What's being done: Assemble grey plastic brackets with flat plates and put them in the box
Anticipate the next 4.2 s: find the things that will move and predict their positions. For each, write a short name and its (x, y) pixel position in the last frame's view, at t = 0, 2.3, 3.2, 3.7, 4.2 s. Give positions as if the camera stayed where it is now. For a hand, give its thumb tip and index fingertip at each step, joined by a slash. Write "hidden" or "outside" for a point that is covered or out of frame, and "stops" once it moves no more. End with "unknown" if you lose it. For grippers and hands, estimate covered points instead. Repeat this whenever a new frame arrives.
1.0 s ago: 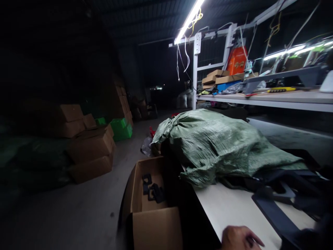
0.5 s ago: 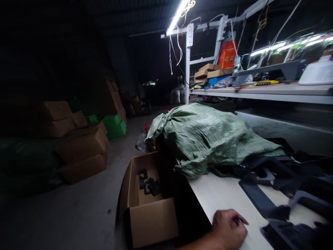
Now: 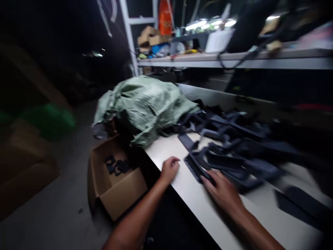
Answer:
grey plastic bracket: (199, 169) (206, 211) (181, 209) (200, 205) (197, 200)
flat grey plastic plate: hidden outside (257, 222) (255, 215) (212, 205)
left hand: (178, 165)/(182, 163) (226, 229)/(214, 231) (178, 179)/(204, 207) (186, 171)/(210, 183) (193, 175)/(216, 189)
right hand: (205, 179)/(204, 175) outside outside/(255, 219) (251, 226)/(249, 209) (210, 221)/(210, 198)

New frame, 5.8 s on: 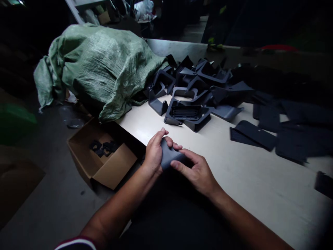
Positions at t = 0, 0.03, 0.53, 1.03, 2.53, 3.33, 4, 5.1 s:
grey plastic bracket: (169, 154) (168, 154) (174, 160) (172, 161) (172, 152) (169, 154) (159, 151) hidden
flat grey plastic plate: (172, 164) (171, 164) (179, 164) (174, 159) (172, 164) (169, 167) (164, 161) hidden
left hand: (164, 127)/(166, 133) (164, 127)/(166, 132) (162, 129)/(167, 134) (160, 137)/(154, 150) (173, 141)/(173, 140) (169, 129)/(171, 139) (159, 128)/(160, 134) unknown
right hand: (170, 162)/(170, 155) (171, 163)/(170, 155) (190, 154)/(184, 159) (179, 143)/(188, 161) (175, 162)/(171, 158) (170, 165)/(167, 157) (175, 165)/(170, 158) outside

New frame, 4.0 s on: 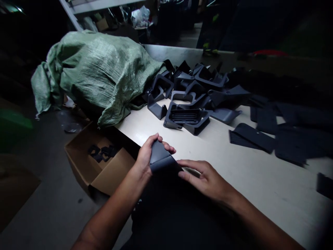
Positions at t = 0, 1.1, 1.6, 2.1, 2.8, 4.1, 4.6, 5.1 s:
grey plastic bracket: (161, 157) hidden hidden (145, 150) (156, 155) (148, 153) hidden hidden
flat grey plastic plate: (165, 167) hidden hidden (145, 160) (157, 168) hidden hidden hidden
thin metal tool: hidden hidden hidden (256, 38) (164, 163) (236, 11) hidden hidden
right hand: (178, 172)/(172, 163) outside unknown

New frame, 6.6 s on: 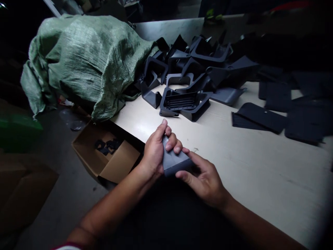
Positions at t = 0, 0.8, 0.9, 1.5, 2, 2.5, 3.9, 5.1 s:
grey plastic bracket: (174, 159) (173, 164) (172, 166) (164, 169) (167, 163) (171, 163) (188, 174) (180, 163)
flat grey plastic plate: (177, 169) (176, 172) (175, 174) (167, 177) (171, 171) (175, 178) (196, 183) (182, 179)
left hand: (166, 115)/(169, 133) (165, 119)/(167, 137) (165, 121)/(167, 139) (160, 129)/(161, 141) (158, 123)/(162, 134) (160, 126)/(162, 134) (188, 165)/(184, 151) (161, 165)/(160, 144)
right hand: (175, 173)/(174, 156) (169, 175)/(173, 160) (169, 178)/(173, 164) (176, 171)/(167, 167) (183, 167)/(172, 158) (185, 170)/(175, 164) (193, 156)/(189, 162) (190, 189)/(184, 181)

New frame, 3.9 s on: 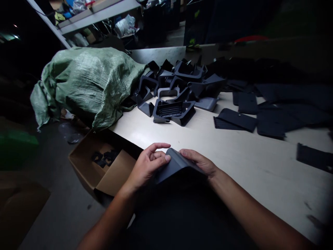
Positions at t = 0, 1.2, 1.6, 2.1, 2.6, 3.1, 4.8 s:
grey plastic bracket: (176, 167) (169, 157) (162, 175) (169, 193) (167, 186) (165, 165) hidden
flat grey plastic plate: (182, 174) (171, 171) (164, 183) (171, 198) (167, 188) (163, 173) hidden
left hand: (172, 155)/(171, 147) (153, 159)/(152, 143) (167, 152)/(170, 158) (167, 173)/(158, 180) (158, 183)/(156, 185) (158, 181)/(163, 174) unknown
right hand: (180, 152)/(178, 159) (177, 177)/(173, 173) (174, 189)/(173, 190) (164, 179)/(168, 181) (162, 159)/(164, 161) (170, 160)/(169, 165) outside

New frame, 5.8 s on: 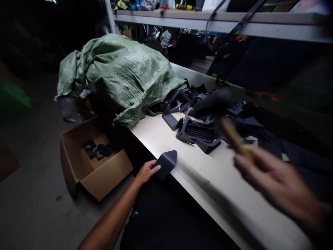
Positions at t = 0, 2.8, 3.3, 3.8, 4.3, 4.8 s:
grey plastic bracket: (166, 164) (148, 158) (164, 154) (169, 158) (161, 161) (141, 151)
flat grey plastic plate: (164, 167) (145, 169) (162, 158) (166, 165) (159, 165) (134, 150)
left hand: (160, 166)/(162, 166) (139, 168)/(141, 169) (154, 170)/(150, 162) (156, 173)/(153, 170) (150, 168)/(149, 173) (132, 150)/(136, 150)

